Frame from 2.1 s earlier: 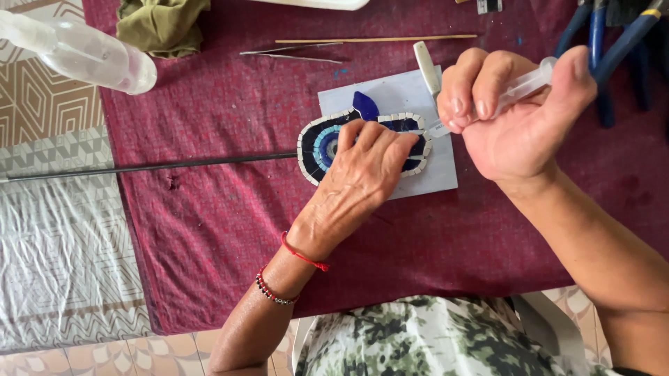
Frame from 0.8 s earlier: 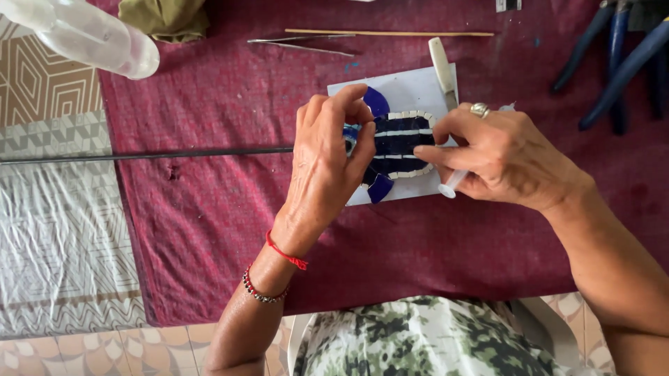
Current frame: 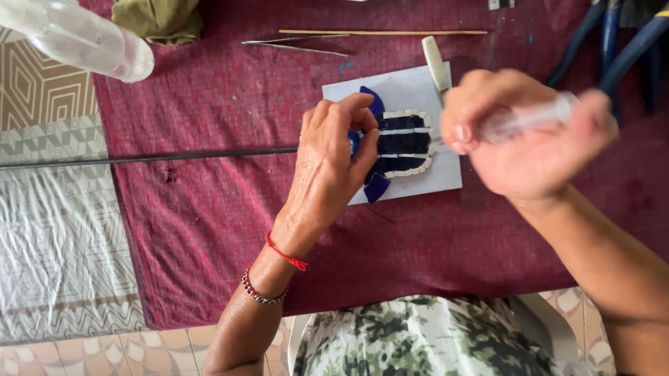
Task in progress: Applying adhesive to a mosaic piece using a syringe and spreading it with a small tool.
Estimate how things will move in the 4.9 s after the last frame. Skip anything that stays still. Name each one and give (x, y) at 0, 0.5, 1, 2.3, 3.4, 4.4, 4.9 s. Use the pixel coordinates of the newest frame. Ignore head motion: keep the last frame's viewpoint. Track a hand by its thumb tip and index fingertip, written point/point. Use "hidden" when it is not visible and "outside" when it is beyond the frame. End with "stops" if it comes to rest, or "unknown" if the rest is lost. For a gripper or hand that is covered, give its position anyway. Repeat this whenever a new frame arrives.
clear plastic syringe: (506, 124) (468, 120) (466, 122) (465, 123) (474, 124) (490, 124) (464, 149)
left hand: (372, 133)/(372, 104) (365, 130)/(362, 100) (367, 131)/(362, 103) (368, 136)/(366, 107) (376, 142)/(374, 116) (380, 144)/(369, 113) (384, 150)/(362, 120)
right hand: (603, 94)/(466, 127) (512, 86)/(441, 95) (505, 93)/(450, 100) (504, 91)/(454, 104) (513, 93)/(459, 105) (604, 119)/(476, 106) (400, 149)/(403, 155)

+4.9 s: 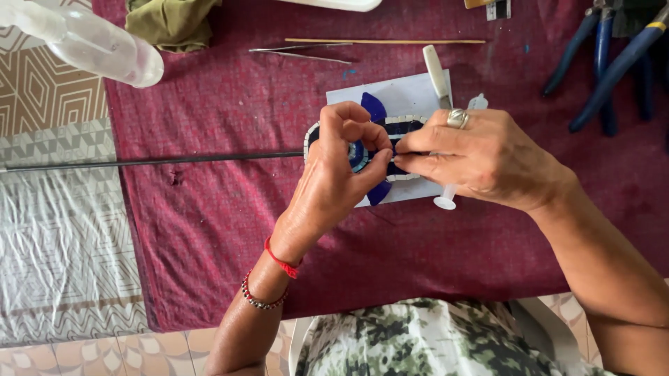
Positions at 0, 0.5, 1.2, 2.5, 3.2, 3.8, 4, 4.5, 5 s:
left hand: (385, 154)/(364, 125) (383, 163)/(374, 140) (355, 134)/(354, 103) (366, 136)/(374, 122) (365, 142)/(379, 125) (357, 133)/(380, 114) (347, 125)/(365, 107) (384, 147)/(409, 116) (378, 148)/(406, 110)
right hand: (400, 153)/(403, 159) (403, 161)/(398, 166) (414, 154)/(419, 156) (420, 159)/(436, 160) (420, 152)/(436, 160) (437, 156)/(416, 158) (434, 150)/(420, 157) (442, 151)/(424, 151) (435, 149)/(413, 145)

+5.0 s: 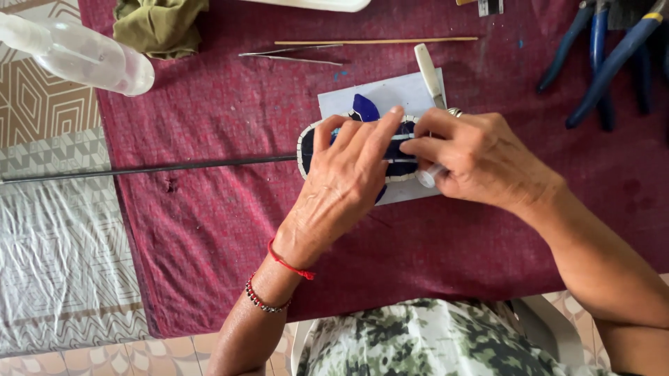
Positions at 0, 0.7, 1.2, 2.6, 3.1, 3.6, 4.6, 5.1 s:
clear plastic syringe: (454, 149) (431, 148) (422, 149) (440, 122) (440, 115) (435, 122) (431, 124) (430, 124)
left hand: (371, 150)/(398, 110) (371, 162)/(377, 102) (373, 170)/(373, 99) (383, 151)/(380, 107) (348, 132)/(331, 94) (344, 133)/(335, 99) (341, 137)/(339, 109) (348, 135)/(337, 105)
right hand: (430, 149)/(408, 145) (408, 157)/(397, 142) (397, 170)/(397, 141) (413, 123)/(407, 121) (497, 56)/(407, 86) (470, 79)/(417, 95) (459, 80)/(417, 93) (459, 78)/(418, 91)

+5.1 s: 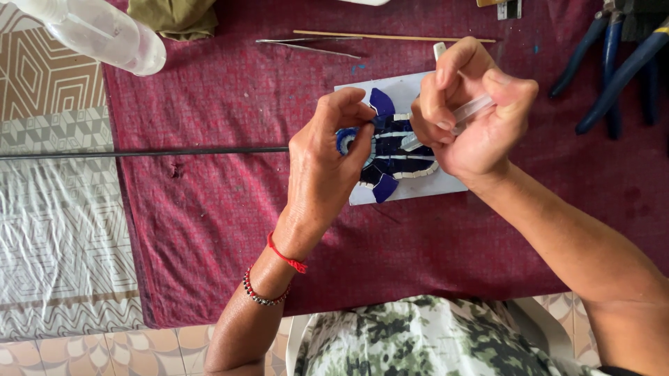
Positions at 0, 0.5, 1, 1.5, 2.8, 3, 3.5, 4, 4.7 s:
clear plastic syringe: (456, 119) (453, 123) (452, 123) (448, 127) (483, 104) (504, 102) (490, 89) (374, 89) (370, 110)
left hand: (366, 128)/(360, 97) (364, 129)/(361, 98) (364, 129)/(361, 98) (364, 130)/(361, 98) (375, 141)/(383, 110) (380, 145)/(398, 117) (404, 138)/(403, 118) (383, 84)/(401, 72) (376, 116)/(400, 92)
right hand: (490, 75)/(445, 86) (482, 85)/(443, 95) (474, 88)/(439, 96) (470, 94)/(432, 103) (535, 45)/(479, 73) (518, 66)/(508, 71) (576, 37)/(517, 65) (395, 103)/(374, 93) (386, 136)/(369, 169)

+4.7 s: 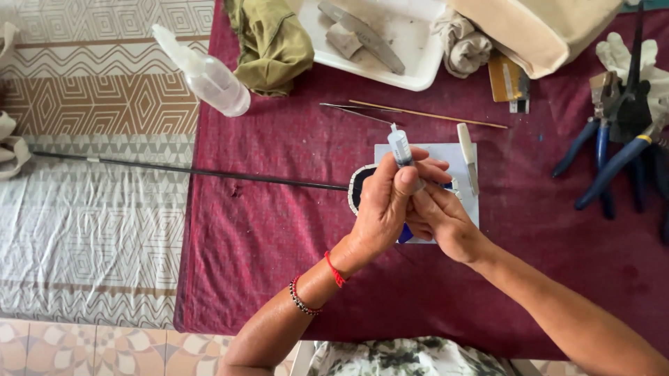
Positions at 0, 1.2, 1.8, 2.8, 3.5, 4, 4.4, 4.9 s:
clear plastic syringe: (407, 165) (406, 160) (427, 147) (468, 129) (449, 151) stops
small beige rag: (462, 45) (462, 45) (462, 45) (411, 104) (410, 119) (407, 128) (409, 125) (369, 104)
left hand: (413, 170)/(431, 155) (414, 164)/(422, 144) (424, 150)/(440, 124) (372, 74)/(375, 75) (402, 118)/(398, 109) (397, 116)/(402, 123) (395, 115)/(404, 124) (350, 94)/(354, 93)
right hand: (416, 187)/(399, 211) (424, 178)/(437, 215) (431, 164)/(425, 182) (471, 140)/(467, 159) (442, 157)/(468, 162) (450, 160)/(466, 166) (452, 158)/(462, 178) (453, 158)/(460, 172)

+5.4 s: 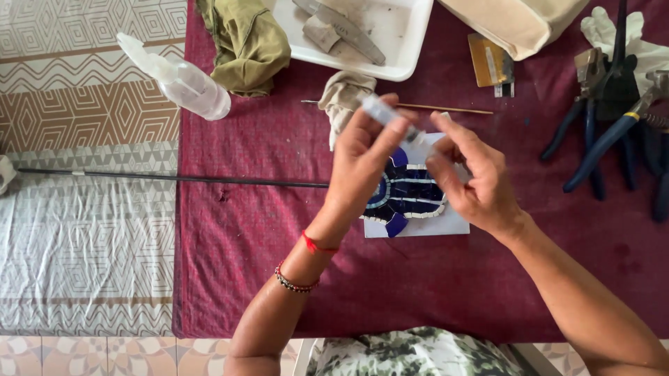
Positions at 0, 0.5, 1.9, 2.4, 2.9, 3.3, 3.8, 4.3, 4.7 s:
clear plastic syringe: (410, 133) (495, 208) (472, 164) (462, 169) (458, 171) (462, 173) (459, 174) stops
left hand: (402, 123)/(395, 97) (427, 139)/(438, 163) (392, 176)/(397, 174) (387, 169)/(388, 173) (391, 177)/(395, 177) (393, 177)/(393, 181) stops
right hand: (431, 155)/(436, 113) (449, 197)/(449, 178) (513, 134)/(476, 159) (498, 138)/(467, 161) (493, 143)/(463, 165) (500, 148)/(469, 172) (496, 150)/(465, 174) (498, 151)/(464, 177) (494, 155)/(461, 179)

